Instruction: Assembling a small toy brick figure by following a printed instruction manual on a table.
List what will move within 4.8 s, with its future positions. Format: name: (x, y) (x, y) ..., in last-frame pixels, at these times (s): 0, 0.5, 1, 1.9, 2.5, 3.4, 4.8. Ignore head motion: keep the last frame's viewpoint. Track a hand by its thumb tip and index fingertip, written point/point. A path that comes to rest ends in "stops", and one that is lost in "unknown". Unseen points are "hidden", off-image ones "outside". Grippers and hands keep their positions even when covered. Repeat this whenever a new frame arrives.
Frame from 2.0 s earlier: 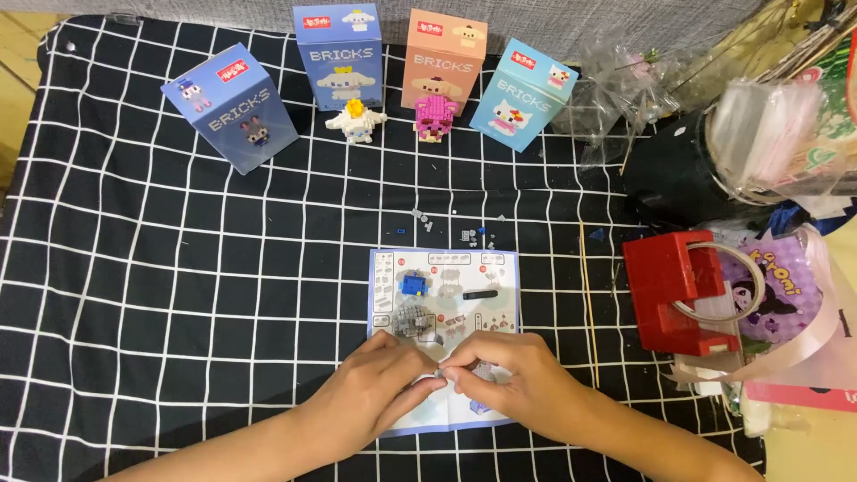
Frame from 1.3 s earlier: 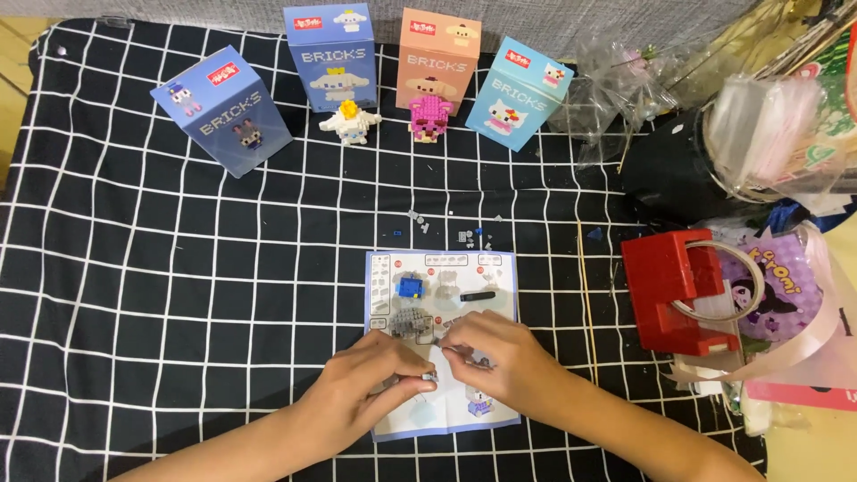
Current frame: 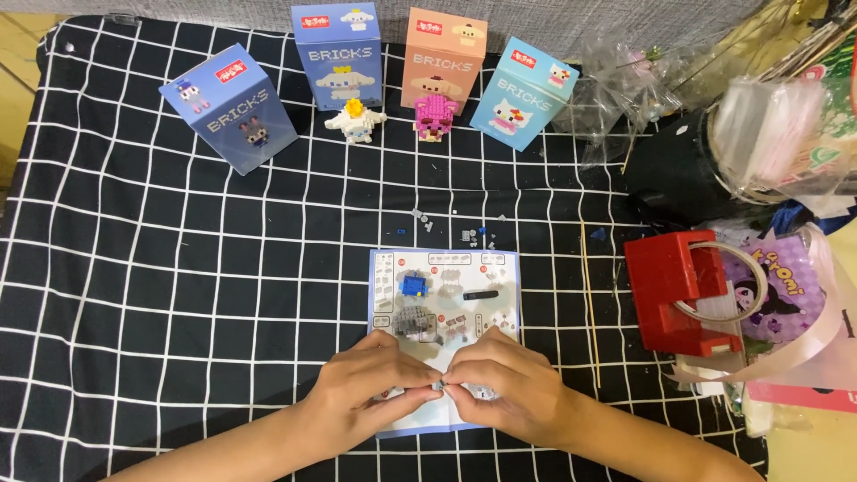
small gray brick cluster: (438, 386) (423, 379) (427, 395) (435, 386) (439, 403) (437, 392) (455, 422)
left hand: (435, 402)/(435, 385) (423, 395)/(418, 381) (434, 410)/(427, 392) (438, 407)/(434, 379) (429, 410)/(430, 405) (432, 403)/(433, 391) (445, 427)/(454, 422)
right hand: (444, 387)/(451, 379) (468, 358)/(470, 352) (454, 367)/(446, 356) (440, 390)/(449, 386) (440, 409)/(447, 396) (435, 409)/(442, 389) (462, 431)/(458, 415)

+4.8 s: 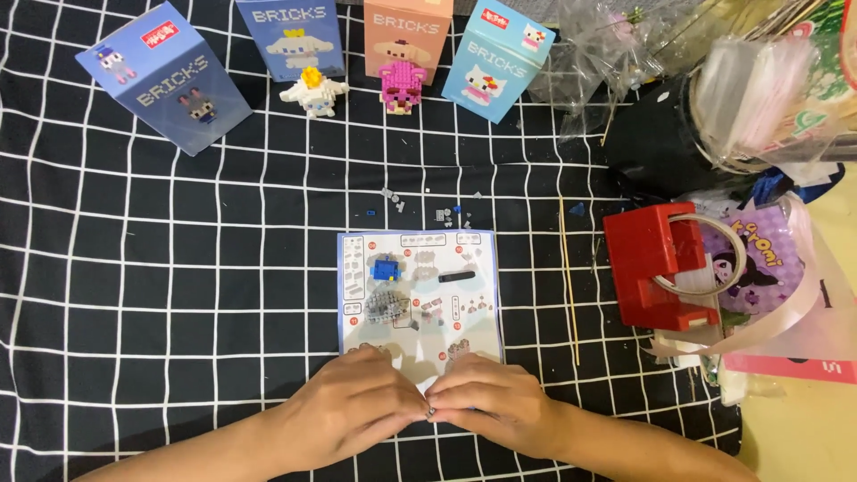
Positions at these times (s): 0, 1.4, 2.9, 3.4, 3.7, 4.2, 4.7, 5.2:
gray brick figure head assembly: (387, 307) (384, 310) (375, 311) (376, 319) (379, 314) (379, 314) (379, 314) (368, 318)
small gray brick cluster: (430, 411) (413, 324) (413, 324) (432, 334) (427, 360) (421, 393) (423, 327) (390, 308)
left hand: (417, 419)/(426, 413) (389, 336)/(389, 297) (385, 331)/(389, 294) (393, 348)/(393, 303) (418, 392)/(412, 363) (413, 401)/(415, 388) (385, 355)/(362, 302) (375, 334)/(383, 303)
right hand: (436, 421)/(431, 405) (501, 305)/(511, 301) (435, 323)/(421, 317) (443, 339)/(436, 331) (434, 366)/(430, 357) (424, 397)/(425, 386) (429, 334)/(429, 325) (398, 311)/(389, 307)

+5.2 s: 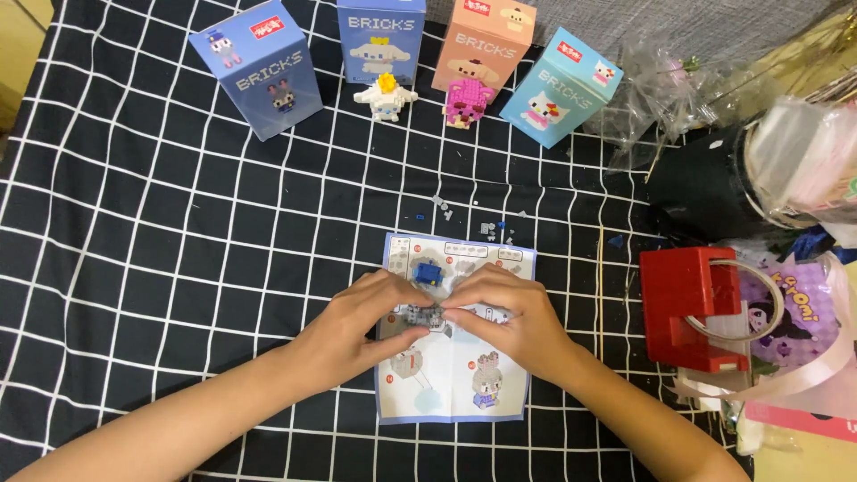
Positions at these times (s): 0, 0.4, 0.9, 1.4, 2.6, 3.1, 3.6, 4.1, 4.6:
left hand: (423, 333)/(437, 304) (429, 333)/(444, 317) (420, 334)/(438, 307) (424, 335)/(440, 306) (421, 341)/(439, 302) (420, 343)/(439, 302) (422, 349)/(437, 312) (419, 355)/(436, 320) (422, 345)/(422, 333)
right hand: (446, 313)/(439, 309) (447, 317)/(437, 314) (454, 300)/(444, 290) (453, 305)/(447, 301) (461, 311)/(450, 310) (459, 314)/(454, 316) (460, 342)/(451, 329) (454, 347)/(434, 331) (456, 344)/(433, 330)

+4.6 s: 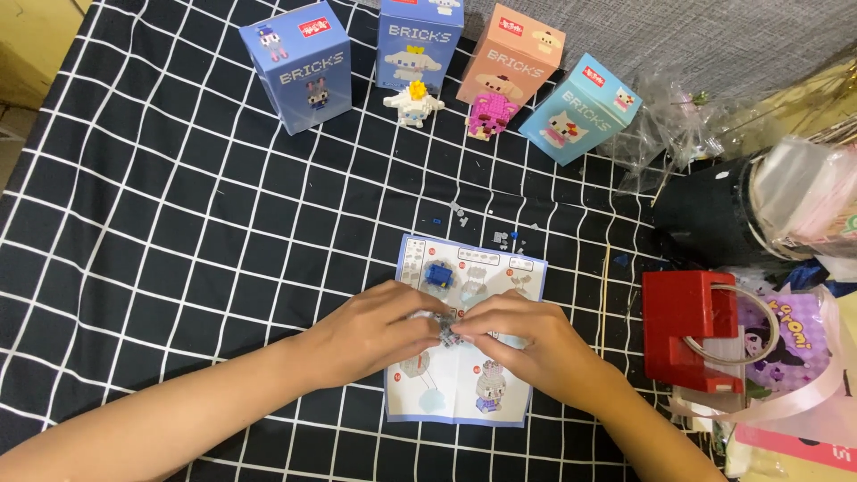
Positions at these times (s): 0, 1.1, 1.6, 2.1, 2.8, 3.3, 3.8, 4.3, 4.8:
left hand: (436, 345)/(438, 332) (430, 343)/(450, 337) (432, 340)/(451, 336) (435, 342)/(448, 341) (447, 355)/(457, 300) (445, 354)/(455, 302) (443, 350)/(453, 306) (444, 339)/(457, 311) (439, 338)/(447, 316)
right hand: (469, 346)/(449, 331) (468, 348)/(454, 334) (472, 343)/(457, 332) (471, 347)/(456, 336) (470, 352)/(466, 332) (477, 337)/(470, 314) (466, 335)/(464, 320) (447, 337)/(452, 331) (450, 339)/(458, 334)

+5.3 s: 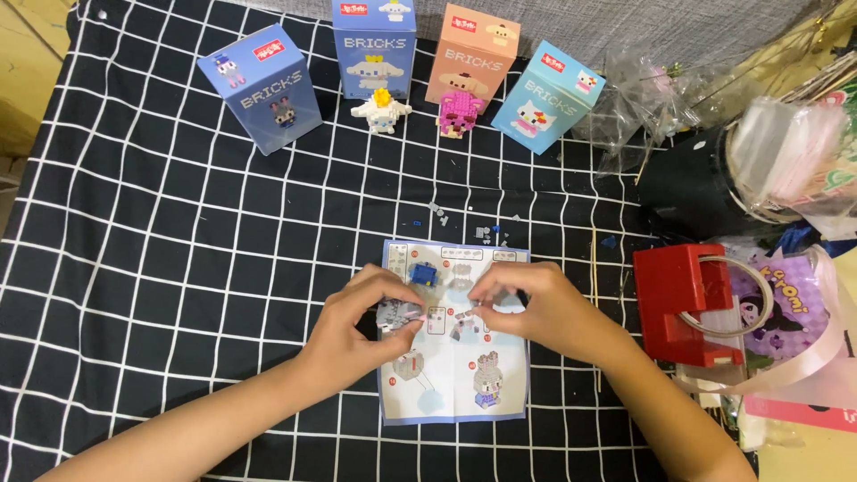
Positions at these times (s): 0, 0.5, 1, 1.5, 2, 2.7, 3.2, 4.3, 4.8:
gray brick figure head assembly: (399, 316) (412, 325) (411, 323) (415, 321) (416, 323) (422, 326) stops
tiny gray brick piece: hidden hidden hidden hidden (458, 335) (451, 427) (449, 406) (440, 408) (443, 394)
left hand: (419, 325)/(422, 306) (429, 347)/(430, 317) (432, 342)/(421, 317) (434, 341)/(423, 314) (436, 348)/(433, 319) (449, 441)/(449, 419) (445, 417)/(444, 408) (434, 421)/(428, 414) (439, 402)/(431, 403)
right hand: (474, 318)/(469, 304) (523, 298)/(510, 293) (479, 311)/(472, 313) (462, 339)/(462, 339) (465, 344)/(458, 335) (464, 436)/(453, 434) (462, 418)/(452, 410) (507, 390)/(510, 382) (477, 383)/(474, 388)

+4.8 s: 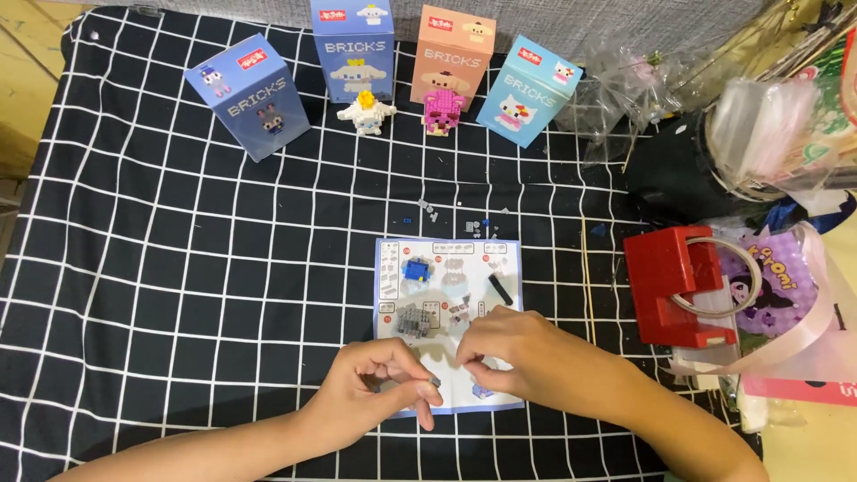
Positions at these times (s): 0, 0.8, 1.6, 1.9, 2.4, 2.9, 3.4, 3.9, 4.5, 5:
black stick-shaped brick tool: (501, 289) (501, 289) (501, 289) (501, 289) (500, 284) (493, 307) (456, 407) (450, 409) (452, 379) (449, 383)
tiny gray brick piece: (435, 382) (445, 391) (453, 404) (452, 406) hidden hidden hidden hidden (445, 383) (443, 387)
left hand: (431, 390)/(423, 391) (442, 405)/(448, 393) (447, 409)/(429, 422) (448, 408)/(439, 419) (434, 400)/(408, 414) (451, 416)/(450, 409) (447, 420)/(435, 404) (451, 426)/(438, 414) (444, 393)/(445, 380) (437, 402)/(442, 387)
right hand: (470, 371)/(467, 377) (461, 400)/(446, 387) (458, 408)/(461, 412) (459, 406)/(461, 415) (496, 300)/(497, 269) (497, 318)/(497, 310) (460, 412)/(461, 402) (457, 408)/(456, 402) (457, 389)/(456, 373) (454, 398)/(451, 379)

